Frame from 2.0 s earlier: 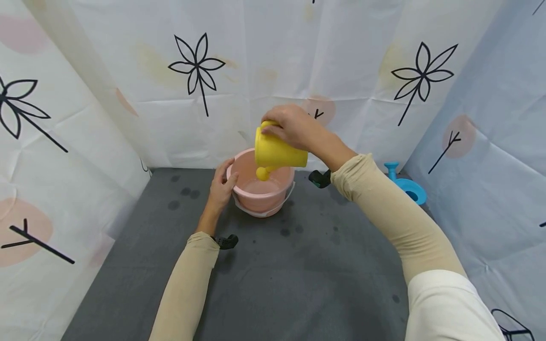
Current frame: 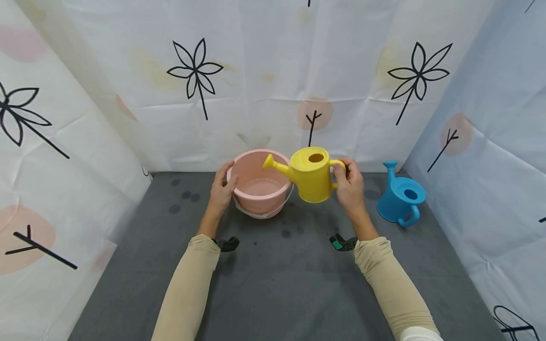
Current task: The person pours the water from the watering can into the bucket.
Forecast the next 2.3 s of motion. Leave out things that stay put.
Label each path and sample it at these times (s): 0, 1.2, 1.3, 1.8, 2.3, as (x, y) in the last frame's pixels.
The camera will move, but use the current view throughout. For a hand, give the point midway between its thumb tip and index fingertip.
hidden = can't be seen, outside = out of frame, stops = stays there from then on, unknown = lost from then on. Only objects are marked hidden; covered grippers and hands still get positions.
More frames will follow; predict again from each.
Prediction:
yellow watering can: (311, 175) (331, 186) (333, 187) (346, 191) (349, 195)
right hand: (335, 163) (352, 186) (354, 189) (359, 193) (362, 202)

